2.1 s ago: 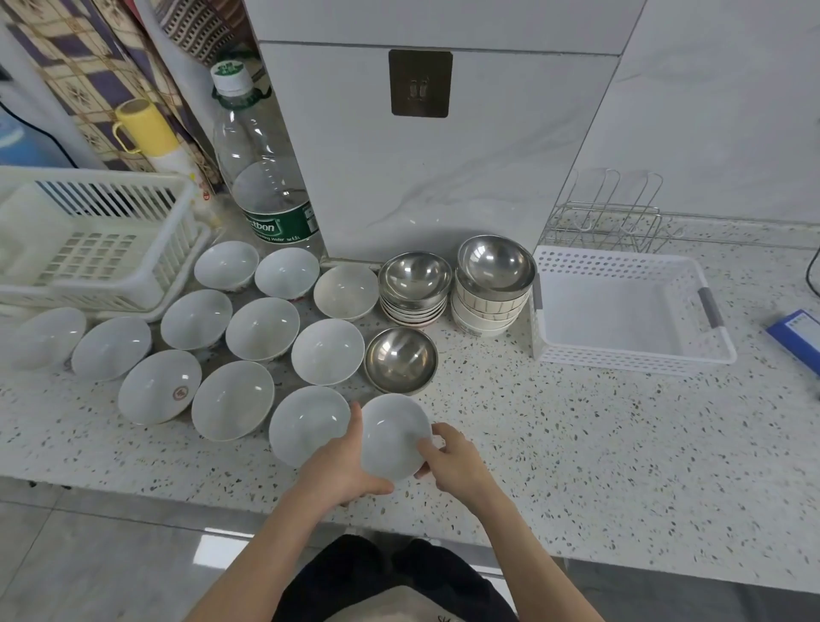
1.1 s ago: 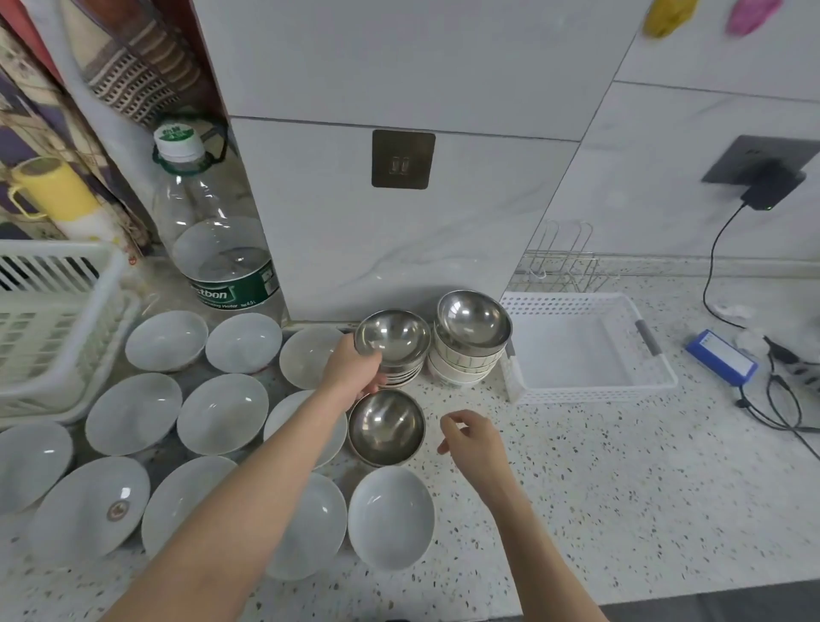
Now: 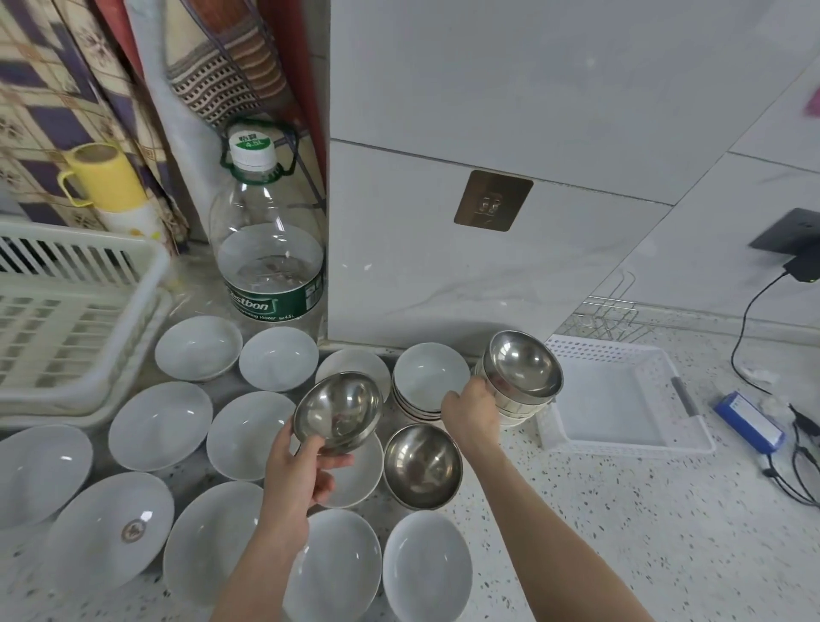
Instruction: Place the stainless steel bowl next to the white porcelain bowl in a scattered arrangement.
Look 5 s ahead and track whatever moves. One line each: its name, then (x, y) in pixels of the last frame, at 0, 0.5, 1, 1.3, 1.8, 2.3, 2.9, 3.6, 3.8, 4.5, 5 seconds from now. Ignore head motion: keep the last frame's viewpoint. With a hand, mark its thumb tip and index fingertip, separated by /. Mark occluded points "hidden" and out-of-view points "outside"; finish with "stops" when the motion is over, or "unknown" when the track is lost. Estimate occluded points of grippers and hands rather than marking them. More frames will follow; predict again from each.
stainless steel bowl: (337, 412) (337, 433) (464, 485) (512, 488) (507, 470) stops
white porcelain bowl: (430, 375) (452, 392) (563, 492) (589, 499) (598, 505) (579, 512) (515, 550) (501, 560) (498, 558) (496, 559) (503, 571)
left hand: (323, 426)/(319, 413) (321, 452)/(320, 429) (447, 502)/(438, 460) (504, 504)/(467, 455) (504, 490)/(460, 451) (503, 491)/(440, 469) (504, 563)/(474, 527) (478, 567)/(458, 515) (477, 567)/(454, 514) (470, 566)/(446, 528) (439, 456)/(415, 440)
right hand: (459, 398)/(468, 389) (481, 427)/(485, 389) (594, 547)/(605, 512) (633, 550)/(635, 516) (658, 544)/(652, 510) (645, 551)/(631, 511) (574, 587)/(561, 542) (555, 596)/(542, 551) (552, 595)/(540, 550) (549, 587)/(540, 547) (542, 491)/(534, 473)

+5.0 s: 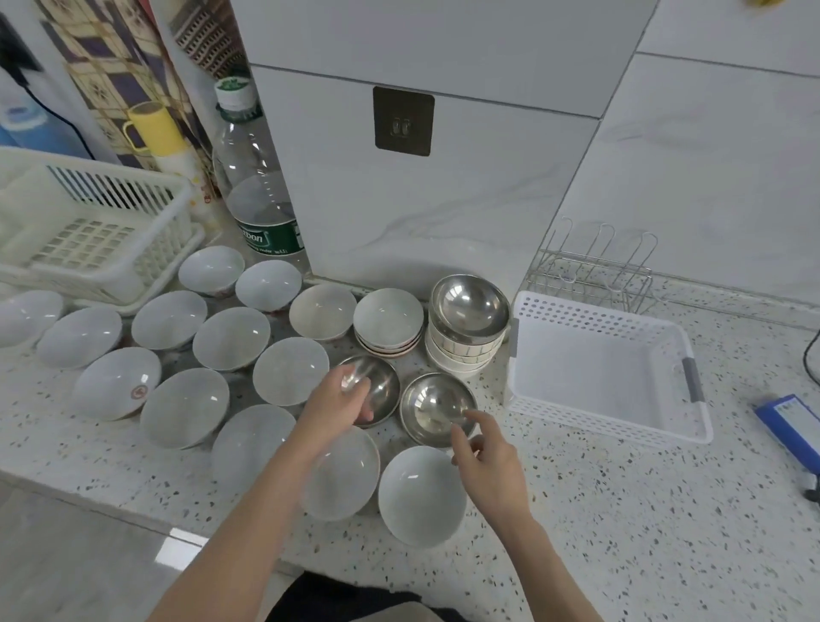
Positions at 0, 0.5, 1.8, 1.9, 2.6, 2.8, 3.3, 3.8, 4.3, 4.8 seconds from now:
off-white porcelain bowl: (388, 317) (388, 315) (290, 335) (285, 335) (283, 359) (303, 375) (398, 418) (409, 465) (419, 475) (457, 504)
white porcelain bowl: hidden hidden (397, 326) (399, 327) (396, 353) (422, 385) (550, 463) (509, 437) stops
left hand: (366, 376)/(357, 364) (362, 329)/(369, 314) (272, 367)/(272, 328) (268, 366)/(265, 329) (261, 394)/(264, 356) (282, 411)/(279, 373) (380, 459)/(369, 412) (395, 508)/(383, 459) (398, 518)/(391, 467) (422, 539)/(425, 480)
right hand: (452, 424)/(460, 412) (415, 398)/(418, 394) (404, 350)/(403, 353) (405, 350)/(407, 355) (413, 377)/(402, 373) (444, 411)/(427, 404) (588, 499)/(574, 482) (551, 465)/(537, 451) (548, 461)/(534, 449) (556, 463)/(551, 466)

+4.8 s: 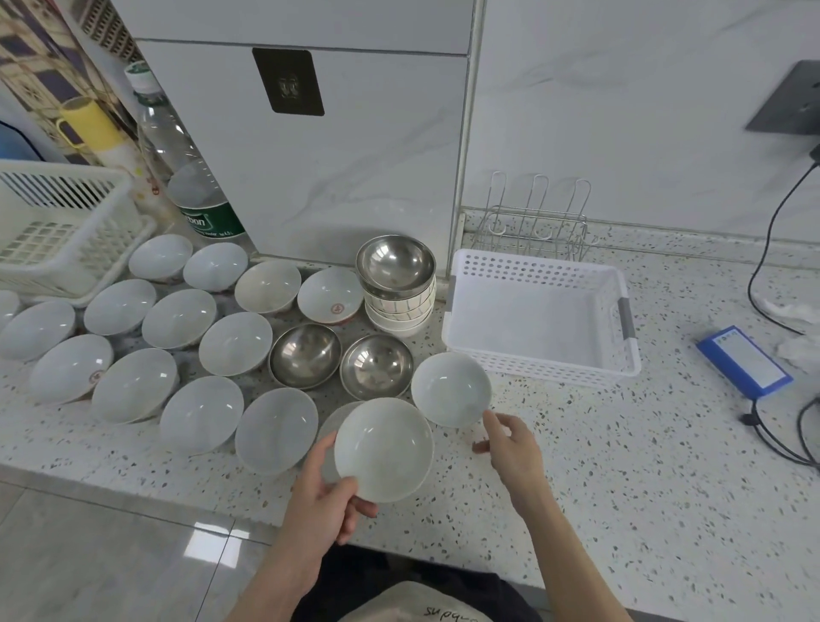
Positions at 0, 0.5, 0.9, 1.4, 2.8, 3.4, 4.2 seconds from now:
off-white porcelain bowl: (384, 449) (443, 484) (444, 473) stops
stainless steel bowl: (395, 264) (395, 264) (395, 264) (395, 264) (395, 264) (329, 246) (296, 286)
cream bowl with grid pattern: (398, 301) (398, 301) (398, 301) (398, 301) (398, 301) (398, 301) (400, 280)
left hand: (351, 483)/(350, 428) (408, 498)/(413, 448) (431, 492)/(412, 432) (429, 490)/(406, 424) (368, 266)/(367, 269) (306, 272)/(315, 271) (270, 310)/(285, 310)
right hand: (486, 406)/(488, 412) (481, 502)/(467, 486) (480, 491)/(466, 480) (476, 491)/(466, 492) (435, 362)/(422, 365) (405, 303)/(432, 304) (410, 312)/(425, 283)

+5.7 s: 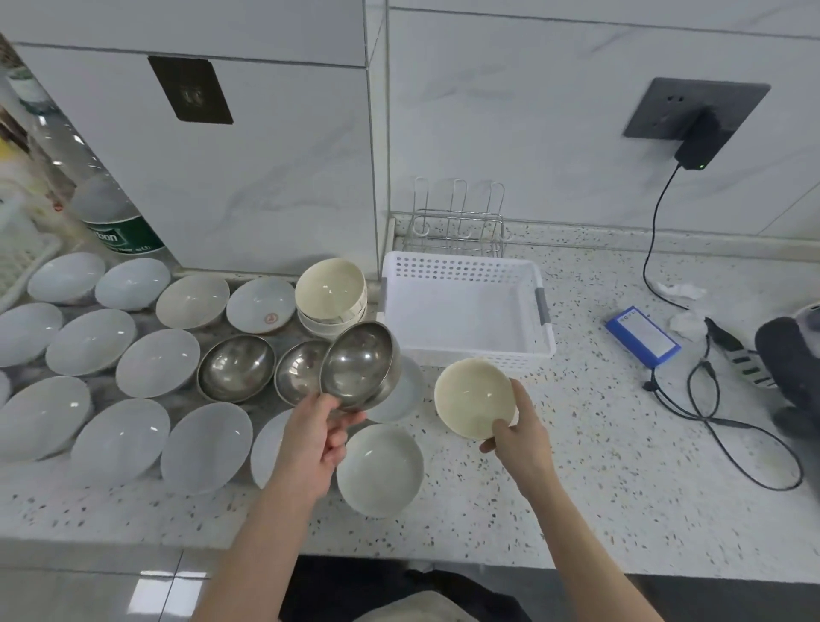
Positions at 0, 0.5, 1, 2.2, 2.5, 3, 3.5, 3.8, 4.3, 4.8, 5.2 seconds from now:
stainless steel bowl: (359, 365) (355, 385) (390, 403) (470, 477) stops
cream bowl with grid pattern: (331, 290) (331, 290) (331, 290) (331, 290) (331, 290) (331, 290) (331, 290) (331, 290) (334, 290) (325, 287) (246, 276)
left hand: (342, 404)/(349, 399) (342, 423)/(349, 420) (366, 435)/(364, 413) (441, 481)/(408, 420) (438, 481)/(413, 420) (431, 459)/(408, 414) (321, 356)/(314, 349) (311, 302)/(290, 293) (308, 301)/(312, 290) (293, 295)/(302, 270) (220, 298)/(225, 268)
right hand: (501, 429)/(503, 376) (492, 420)/(490, 370) (490, 397)/(507, 384) (505, 487)/(500, 471) (503, 489)/(498, 471) (511, 462)/(510, 461) (467, 378)/(461, 377) (403, 349)/(394, 356) (382, 368)/(372, 371) (361, 344)/(356, 343) (341, 310)/(366, 309)

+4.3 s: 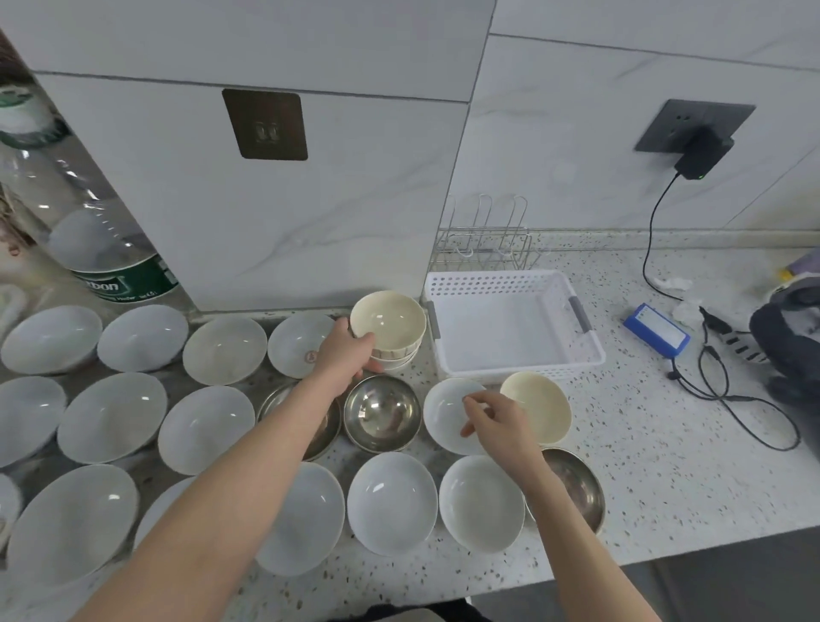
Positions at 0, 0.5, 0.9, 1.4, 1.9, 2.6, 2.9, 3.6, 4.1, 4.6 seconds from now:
cream bowl with grid pattern: (388, 322) (383, 321) (303, 321) (276, 360) (359, 382) (501, 409) (508, 420) (530, 437) (631, 463) (628, 482)
ivory porcelain bowl: hidden (355, 337) (355, 337) (347, 323) (493, 325) (673, 407) (641, 410) (606, 402) (592, 396) (592, 396)
left hand: (368, 338)/(365, 325) (355, 334)/(359, 306) (282, 349)/(280, 314) (253, 390)/(248, 354) (348, 412)/(343, 378) (513, 450)/(484, 411) (523, 459)/(488, 422) (539, 480)/(521, 434) (621, 486)/(616, 430) (675, 532)/(611, 442)
right hand: (470, 401)/(459, 406) (439, 379)/(431, 378) (404, 343)/(420, 337) (410, 357)/(410, 325) (500, 368)/(494, 348) (657, 434)/(650, 394) (638, 433)/(628, 393) (620, 420)/(620, 394) (680, 449)/(681, 472) (671, 488)/(655, 485)

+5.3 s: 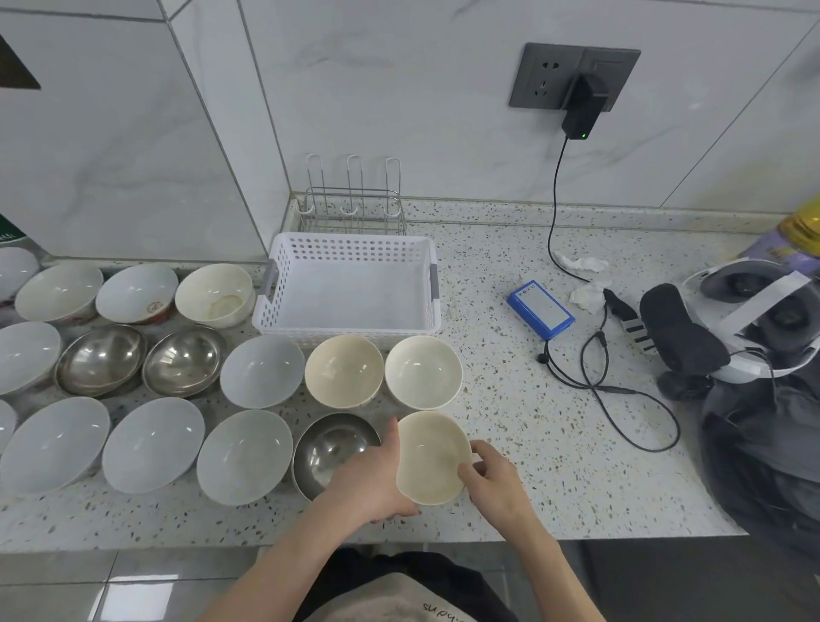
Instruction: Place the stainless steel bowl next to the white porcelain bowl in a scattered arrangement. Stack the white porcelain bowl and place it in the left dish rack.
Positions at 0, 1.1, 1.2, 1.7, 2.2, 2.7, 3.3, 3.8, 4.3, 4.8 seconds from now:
left hand: (408, 505)/(394, 408) (255, 471)/(264, 453) (167, 485)/(177, 473) outside outside outside outside outside outside outside
right hand: (459, 462)/(452, 450) (436, 419)/(462, 406) (370, 408)/(400, 393) outside outside outside outside outside outside outside

